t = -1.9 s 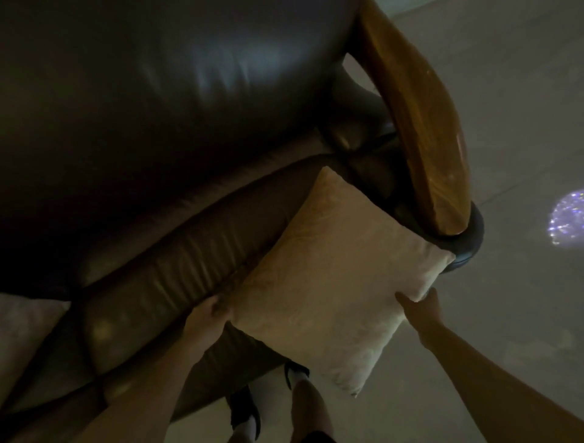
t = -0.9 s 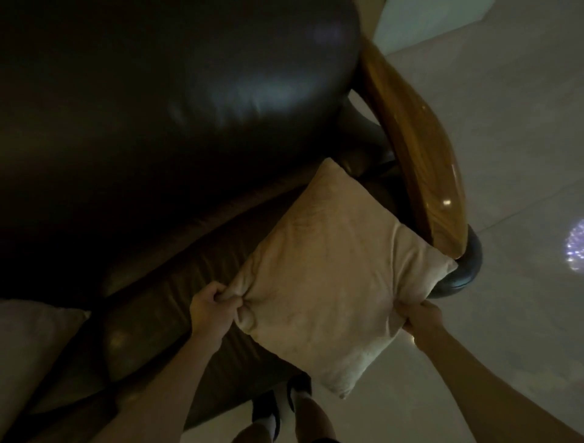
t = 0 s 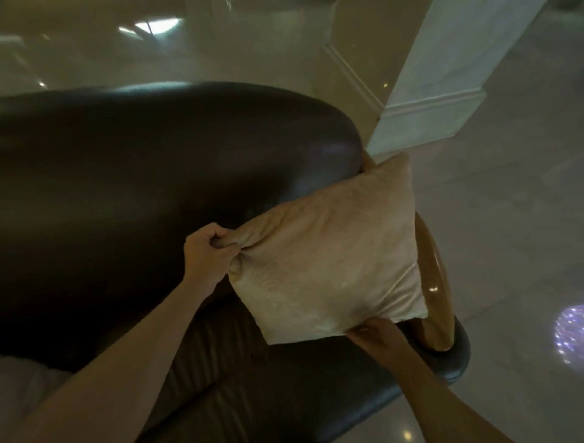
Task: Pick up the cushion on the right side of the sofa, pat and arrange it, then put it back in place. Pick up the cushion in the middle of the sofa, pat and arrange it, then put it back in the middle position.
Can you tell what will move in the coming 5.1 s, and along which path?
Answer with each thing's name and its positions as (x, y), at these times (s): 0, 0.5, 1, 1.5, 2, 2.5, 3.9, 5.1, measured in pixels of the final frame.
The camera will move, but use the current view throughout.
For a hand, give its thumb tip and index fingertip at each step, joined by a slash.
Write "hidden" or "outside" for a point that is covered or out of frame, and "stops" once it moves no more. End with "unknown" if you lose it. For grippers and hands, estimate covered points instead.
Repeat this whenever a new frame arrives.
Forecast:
beige square cushion: (336, 256) (333, 213) (314, 215) (318, 217) outside stops
beige patterned square cushion: (23, 385) (23, 385) (23, 385) (23, 385) (23, 385) (23, 385) (23, 385) outside
left hand: (234, 251)/(238, 242) (247, 222)/(254, 211) (243, 223)/(247, 213) (254, 219)/(246, 202) (200, 270)/(192, 250) outside outside outside
right hand: (357, 330)/(355, 323) (340, 287)/(338, 277) (321, 282)/(316, 273) (313, 279)/(312, 280) (282, 278)/(282, 276) (90, 408)/(106, 353) outside outside

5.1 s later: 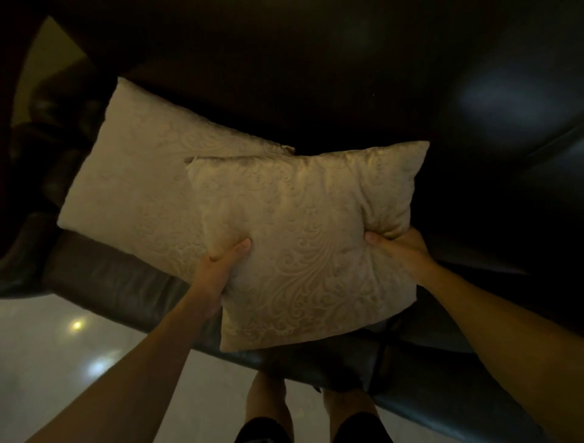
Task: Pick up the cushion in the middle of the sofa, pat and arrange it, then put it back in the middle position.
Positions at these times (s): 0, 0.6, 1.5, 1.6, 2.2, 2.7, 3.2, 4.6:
beige patterned square cushion: (308, 247) (323, 273) (521, 239) (551, 228) (580, 322) outside outside (535, 202)
left hand: (252, 243)/(244, 240) (234, 241)/(226, 263) outside outside outside unknown
right hand: (363, 231)/(377, 221) (420, 255)/(415, 261) outside outside outside unknown

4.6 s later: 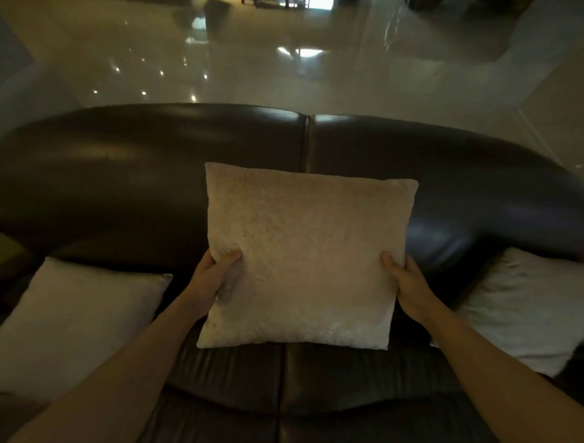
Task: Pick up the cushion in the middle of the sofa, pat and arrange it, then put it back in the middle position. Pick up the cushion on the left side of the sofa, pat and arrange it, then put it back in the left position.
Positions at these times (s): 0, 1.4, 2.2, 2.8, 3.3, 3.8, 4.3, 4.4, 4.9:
beige patterned square cushion: (305, 259) (287, 281) (294, 280) stops
cream patterned square cushion: (78, 327) (78, 327) (78, 327) (78, 327) (78, 327) (78, 327) (78, 327) (78, 327) (63, 313)
left hand: (243, 243)/(234, 234) (241, 304)/(240, 291) (179, 374)/(188, 371) outside outside outside outside outside outside
right hand: (381, 248)/(381, 242) (344, 287)/(348, 273) (312, 322)/(310, 307) (113, 396)/(132, 359) (49, 398)/(76, 367) (75, 348)/(100, 338) (78, 354)/(105, 343) (79, 353)/(106, 343) (100, 326)/(127, 323)

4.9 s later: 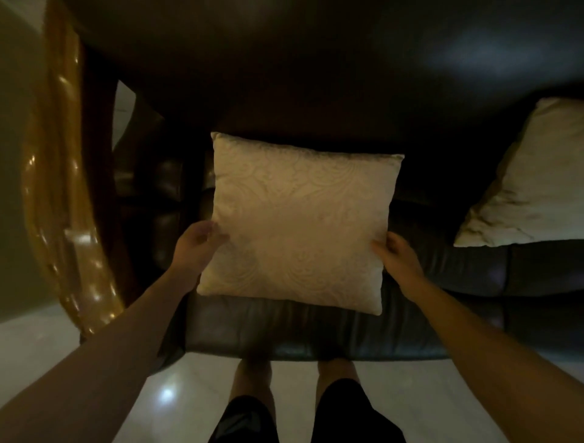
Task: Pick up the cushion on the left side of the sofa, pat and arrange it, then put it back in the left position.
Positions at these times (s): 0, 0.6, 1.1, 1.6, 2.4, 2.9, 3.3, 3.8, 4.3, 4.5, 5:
cream patterned square cushion: (299, 224) (300, 222) (299, 251) (317, 213) hidden hidden hidden hidden hidden hidden hidden
left hand: (228, 235)/(217, 226) (242, 217)/(228, 211) (229, 246)/(226, 242) (174, 201)/(183, 187) unknown
right hand: (368, 240)/(379, 233) (366, 221)/(375, 224) (376, 236)/(385, 240) (453, 207)/(441, 200) unknown

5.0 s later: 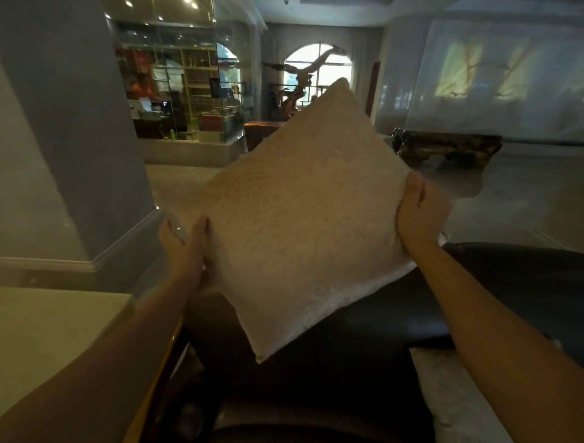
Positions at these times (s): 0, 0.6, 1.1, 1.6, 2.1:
cream patterned square cushion: (310, 224) (311, 235) (307, 296) (299, 341) (304, 365)
left hand: (201, 214)/(181, 216) (218, 208)/(228, 220) (225, 269)/(232, 277) (229, 323)/(237, 332) (237, 354)/(237, 361)
right hand: (417, 175)/(411, 199) (410, 211)/(391, 223) (375, 278)/(373, 284) (347, 341)/(357, 339) (347, 379)/(365, 361)

